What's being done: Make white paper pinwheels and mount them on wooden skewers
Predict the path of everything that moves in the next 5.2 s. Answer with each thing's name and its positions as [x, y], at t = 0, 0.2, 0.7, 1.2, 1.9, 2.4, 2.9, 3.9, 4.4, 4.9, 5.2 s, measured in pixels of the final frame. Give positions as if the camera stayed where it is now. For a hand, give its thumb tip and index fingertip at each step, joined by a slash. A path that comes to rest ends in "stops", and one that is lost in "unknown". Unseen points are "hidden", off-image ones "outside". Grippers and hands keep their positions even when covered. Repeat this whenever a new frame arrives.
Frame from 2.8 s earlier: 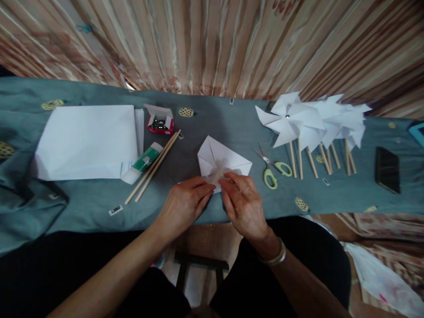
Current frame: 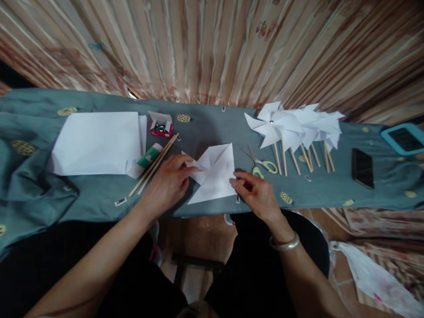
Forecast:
left hand: [187, 176]/[201, 171] [210, 193]/[213, 184] [210, 200]/[212, 199] [208, 197]/[213, 188] [210, 199]/[216, 193] [211, 198]/[217, 191] [210, 197]/[216, 191] [210, 197]/[215, 193] [211, 197]/[215, 193] [204, 193]/[211, 189] [188, 181]/[198, 175]
right hand: [234, 180]/[233, 174] [240, 178]/[236, 170] [238, 183]/[230, 180] [223, 181]/[221, 182] [217, 180]/[214, 177] [218, 180]/[212, 177] [217, 180]/[207, 177] [215, 183]/[206, 175] [217, 177]/[207, 175] [235, 162]/[228, 148] [236, 167]/[230, 160]

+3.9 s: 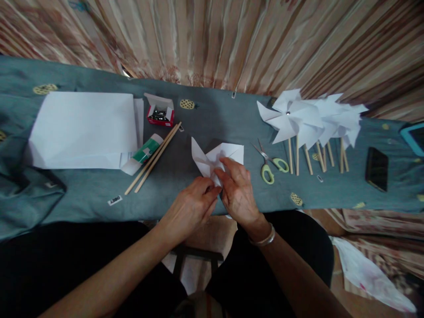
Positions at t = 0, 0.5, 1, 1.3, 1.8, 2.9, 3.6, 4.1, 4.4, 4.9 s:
white paper pinwheel: [215, 162] [216, 163] [220, 164] [218, 167] [215, 173] [208, 169] stops
left hand: [216, 197]/[221, 193] [216, 198]/[221, 193] [209, 193]/[216, 188] [191, 178]/[203, 172] [216, 208]/[216, 197] [212, 204]/[220, 192] [211, 202]/[219, 196] stops
right hand: [222, 181]/[211, 172] [224, 175]/[213, 172] [244, 159]/[238, 142] [246, 164]/[239, 156] [238, 182]/[236, 177] [222, 186]/[218, 175] [223, 189]/[214, 182] [222, 191]/[212, 182] [221, 189]/[210, 178] [221, 188]/[210, 179]

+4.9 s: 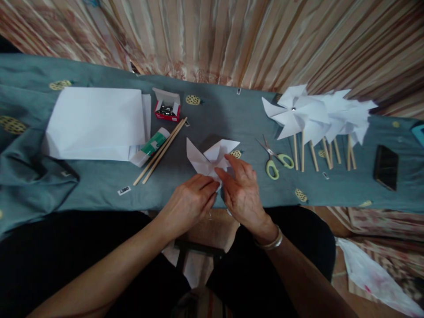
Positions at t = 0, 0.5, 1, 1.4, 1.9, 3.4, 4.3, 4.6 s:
white paper pinwheel: [212, 161] [211, 161] [208, 166] [204, 167] [209, 167] [209, 161] stops
left hand: [216, 194]/[220, 189] [215, 194]/[219, 189] [183, 169]/[190, 162] [176, 168]/[187, 159] [184, 155]/[193, 147] [209, 193]/[217, 187] stops
right hand: [225, 181]/[214, 172] [225, 181]/[211, 170] [224, 180]/[211, 170] [226, 180]/[212, 171] [227, 178]/[213, 167] [222, 180]/[208, 166] [225, 178]/[212, 164] [230, 177]/[214, 163]

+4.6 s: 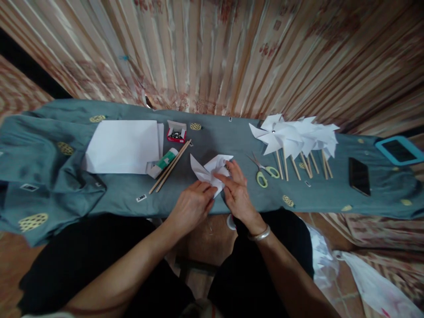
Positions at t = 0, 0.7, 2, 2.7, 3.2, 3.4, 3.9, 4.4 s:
white paper pinwheel: [211, 173] [210, 172] [210, 171] [213, 170] [221, 175] [224, 181] [234, 189] [229, 178]
left hand: [211, 199]/[216, 194] [211, 199]/[216, 193] [216, 201]/[223, 192] [217, 201]/[225, 186] [197, 171]/[211, 178] [197, 165]/[218, 176] [230, 185]/[230, 184] [235, 181]/[227, 176]
right hand: [227, 186]/[214, 174] [227, 185]/[213, 173] [223, 190]/[217, 180] [225, 180]/[225, 180] [240, 173]/[237, 173] [242, 183]/[240, 182] [248, 198]/[246, 195] [238, 187]/[237, 189]

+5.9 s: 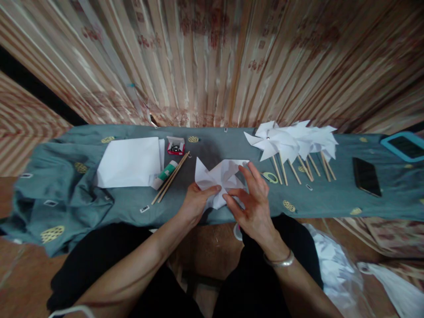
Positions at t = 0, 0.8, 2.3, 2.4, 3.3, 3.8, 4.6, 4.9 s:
white paper pinwheel: [219, 181] [88, 152] [91, 147] [91, 147] [91, 143] [145, 147] [183, 156] [189, 157]
left hand: [224, 187]/[220, 179] [98, 155]/[78, 145] [97, 151]/[93, 144] [97, 150]/[91, 143] [96, 146]/[89, 136] [149, 150]/[147, 144] [188, 159]/[181, 155] [195, 161]/[190, 160]
right hand: [226, 196]/[227, 197] [212, 186]/[206, 186] [174, 149]/[174, 152] [175, 149]/[175, 152] [177, 144]/[175, 146] [214, 177]/[218, 182] [224, 186]/[220, 182] [222, 184]/[218, 185]

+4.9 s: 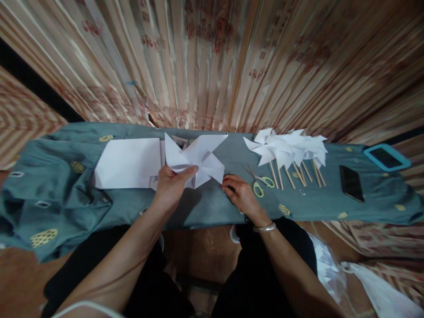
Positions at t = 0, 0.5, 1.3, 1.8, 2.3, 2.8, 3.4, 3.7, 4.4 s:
white paper pinwheel: [195, 162] [194, 162] [213, 168] [219, 173] [217, 174] [216, 175] [218, 175] stops
left hand: [202, 166]/[196, 164] [199, 164]/[193, 162] [216, 175]/[212, 170] [222, 180]/[219, 177] [223, 183]/[219, 177] [222, 184]/[220, 178] [221, 185]/[220, 180] [223, 188]/[222, 183] [222, 187]/[218, 178]
right hand: [223, 188]/[219, 189] [221, 188]/[217, 189] [224, 189]/[220, 187] [226, 185]/[222, 185] [225, 187]/[223, 185] [224, 187]/[223, 186] [224, 187]/[223, 187] [225, 187]/[224, 187] [224, 188]/[241, 162]

